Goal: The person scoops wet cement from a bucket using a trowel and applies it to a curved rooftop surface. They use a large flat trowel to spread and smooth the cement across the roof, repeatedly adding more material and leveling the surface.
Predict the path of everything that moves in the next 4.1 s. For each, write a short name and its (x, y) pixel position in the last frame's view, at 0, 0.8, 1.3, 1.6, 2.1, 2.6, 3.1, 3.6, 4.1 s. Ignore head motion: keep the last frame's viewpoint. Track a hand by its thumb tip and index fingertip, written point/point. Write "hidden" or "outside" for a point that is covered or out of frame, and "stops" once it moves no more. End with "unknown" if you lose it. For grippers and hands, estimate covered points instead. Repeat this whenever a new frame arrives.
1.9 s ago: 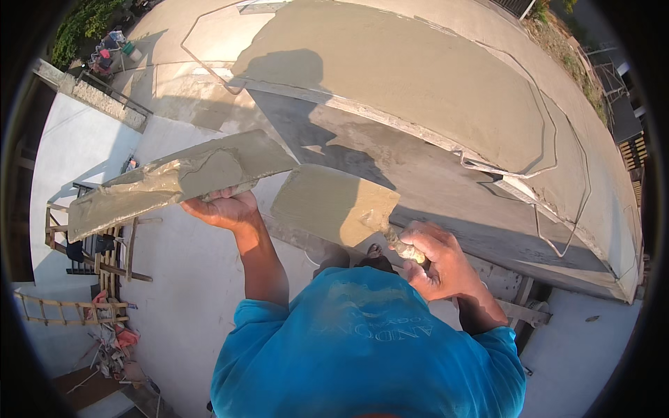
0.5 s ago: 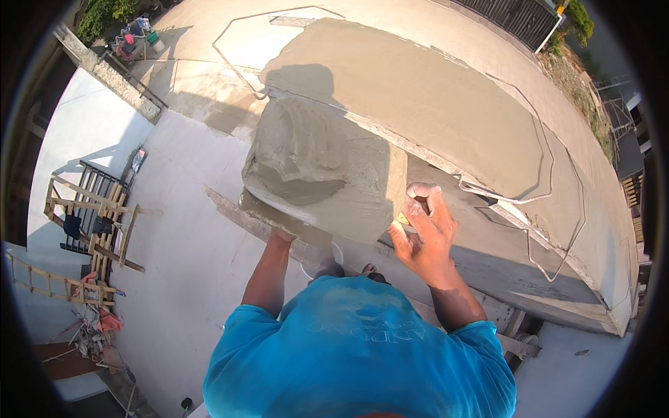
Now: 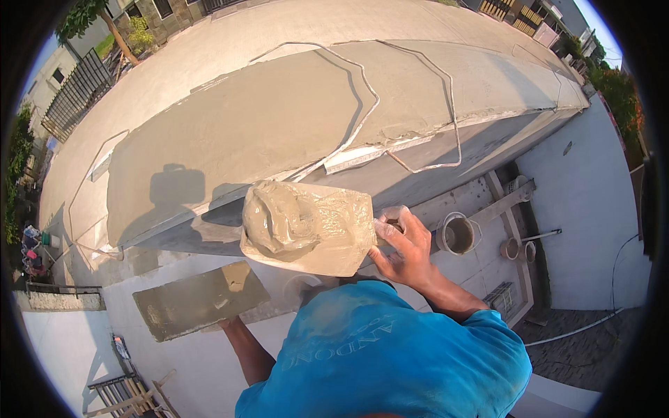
large flat rectangular plastering trowel: (201, 301) (335, 243) (331, 237) (346, 239) (381, 218) (317, 229) (344, 222) (352, 223) (462, 199)
wooden-handled scoop trowel: (316, 230) (485, 222) (468, 255) (462, 269) (455, 266) (448, 247) (449, 242) stops
left hand: (227, 294)/(222, 277) (317, 258)/(304, 252) (307, 244)/(305, 237) (320, 242)/(322, 234) (360, 222)/(367, 212) (317, 238)/(310, 213) (347, 224)/(340, 209) (349, 230)/(347, 220) (462, 216)/(465, 211)
right hand: (367, 245)/(369, 222) (478, 250)/(493, 244) (454, 283)/(467, 281) (444, 293)/(456, 293) (437, 285)/(447, 285) (437, 262)/(439, 264) (445, 254)/(446, 254) (442, 267)/(439, 272) (453, 242)/(439, 239)

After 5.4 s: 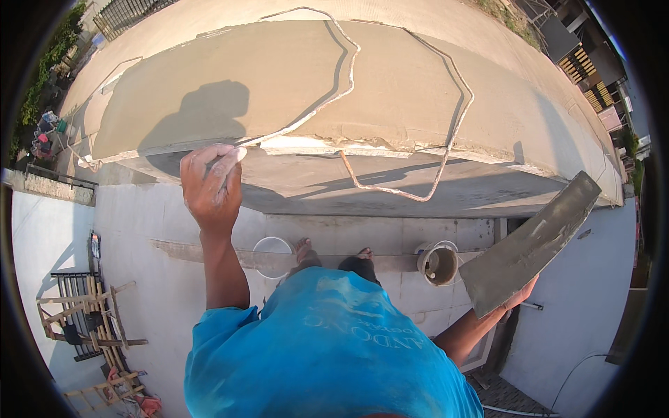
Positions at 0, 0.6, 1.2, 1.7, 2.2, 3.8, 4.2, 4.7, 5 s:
large flat rectangular plastering trowel: (531, 246) (529, 249) (550, 238) (556, 183) (326, 53) (388, 36) (237, 86) (231, 92) (155, 114)
bent rebar clamp: (352, 78) (270, 66) (163, 94) (141, 123) (152, 113) (274, 74) (173, 83) stops
left hand: (235, 160)/(239, 151) (230, 151)/(218, 140) (218, 154)/(201, 143) (209, 153)/(189, 147) (216, 148)/(192, 139) (246, 159)/(250, 149) (214, 168)/(205, 166) (199, 158)/(175, 154) (203, 157)/(182, 155)
right hand: (533, 271)/(532, 246) (535, 281)/(529, 253) (558, 269)/(548, 242) (576, 204)/(565, 177) (319, 25)/(330, 5) outside (222, 25)/(239, 42) (209, 58)/(245, 64) (138, 84)/(161, 89)

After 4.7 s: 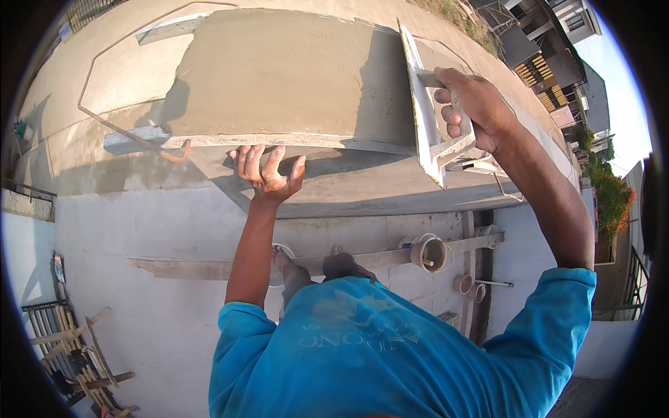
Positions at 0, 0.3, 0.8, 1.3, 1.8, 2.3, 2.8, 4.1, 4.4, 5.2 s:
large flat rectangular plastering trowel: (426, 104) (324, 90) (341, 41) (231, 84) (251, 84) (242, 83) (265, 70) (385, 98) (254, 90) (217, 106)
left hand: (302, 157)/(280, 148) (304, 156)/(287, 150) (280, 139)/(246, 135) (287, 139)/(253, 137) (299, 151)/(278, 135) (307, 141)/(280, 130) (311, 144)/(285, 133) (275, 152)/(229, 145) (279, 151)/(248, 130) (275, 150)/(223, 137)
right hand: (434, 68)/(433, 83) (323, 38)/(332, 60) outside (203, 43)/(216, 31) (225, 39)/(235, 30) (202, 44)/(217, 32) (223, 35)/(237, 23) (368, 54)/(380, 46) (240, 43)/(252, 36) (197, 51)/(205, 45)

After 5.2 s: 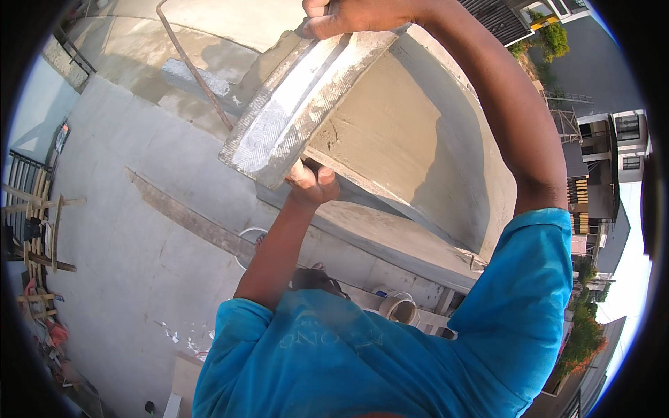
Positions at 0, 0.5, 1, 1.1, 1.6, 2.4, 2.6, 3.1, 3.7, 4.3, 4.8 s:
large flat rectangular plastering trowel: (303, 96) (422, 168) (475, 201) (400, 156) (334, 117) (491, 233) (476, 229) (444, 196) (603, 270) (467, 365) (421, 317)
left hand: (333, 171)/(290, 129) (319, 166)/(275, 135) (315, 162)/(270, 133) (305, 150)/(259, 123) (325, 164)/(273, 125) (310, 150)/(250, 117) (300, 152)/(245, 121) (305, 144)/(241, 120) (297, 140)/(251, 115) (448, 324)/(438, 307) (409, 323)/(416, 312)
right hand: (316, 28)/(326, 26) (434, 112)/(450, 111) (492, 143)/(503, 143) (451, 87)/(457, 87) (351, 55)/(353, 39) (505, 198)/(510, 195) (505, 186)/(508, 183) (461, 145)/(461, 133) (602, 277)/(601, 267) (474, 374)/(477, 365) (411, 318)/(409, 311)

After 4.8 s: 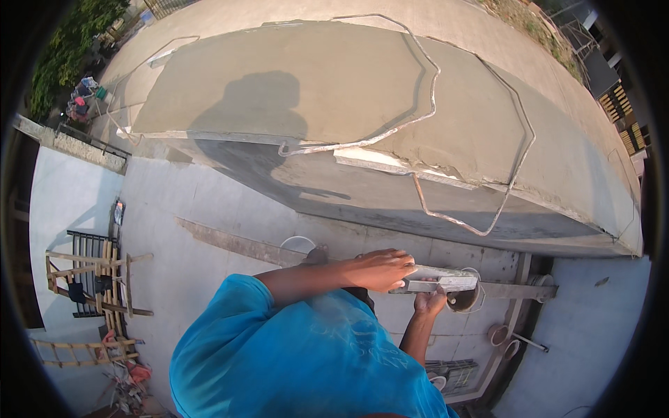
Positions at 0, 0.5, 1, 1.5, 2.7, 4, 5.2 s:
large flat rectangular plastering trowel: (439, 280) (403, 266) (377, 243) (438, 252) (441, 261) (436, 273) (418, 250)
wooden-handled scoop trowel: (452, 294) (452, 294) (452, 294) (447, 290) (430, 286) (421, 288) (437, 305)
cement bucket with wire handle: (463, 296) (463, 296) (463, 296) (463, 296) (433, 287) (428, 299) (433, 292)
left hand: (401, 284)/(410, 270) (375, 263)/(383, 249) (360, 255)/(358, 252) (425, 272)/(423, 265) (429, 274)/(435, 269) (426, 283)/(432, 280) (405, 260)/(406, 252)
right hand: (440, 285)/(438, 278) (382, 262)/(383, 259) (410, 294)/(416, 296) (441, 300)/(441, 300) (417, 295)/(422, 293) (416, 290)/(414, 287) (415, 327)/(408, 316)

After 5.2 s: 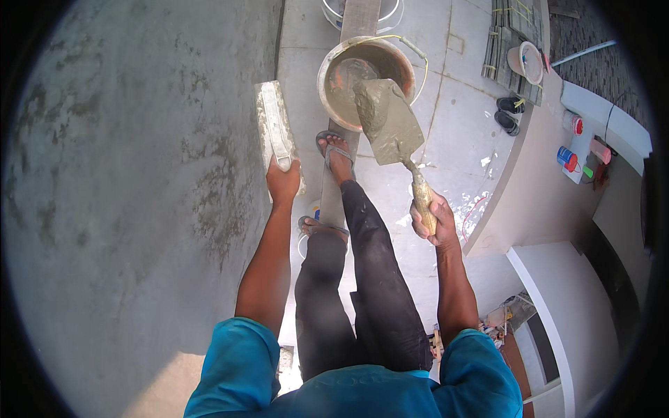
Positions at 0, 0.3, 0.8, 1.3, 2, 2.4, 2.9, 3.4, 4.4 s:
large flat rectangular plastering trowel: (276, 131) (282, 253) (248, 389) outside outside outside outside outside outside
wooden-handled scoop trowel: (395, 134) (378, 305) hidden hidden outside outside outside outside hidden
left hand: (295, 161)/(283, 154) (282, 283)/(262, 263) (269, 397)/(247, 378) outside/(261, 409) outside outside outside outside outside
right hand: (436, 202)/(409, 190) (475, 378)/(439, 333) unknown

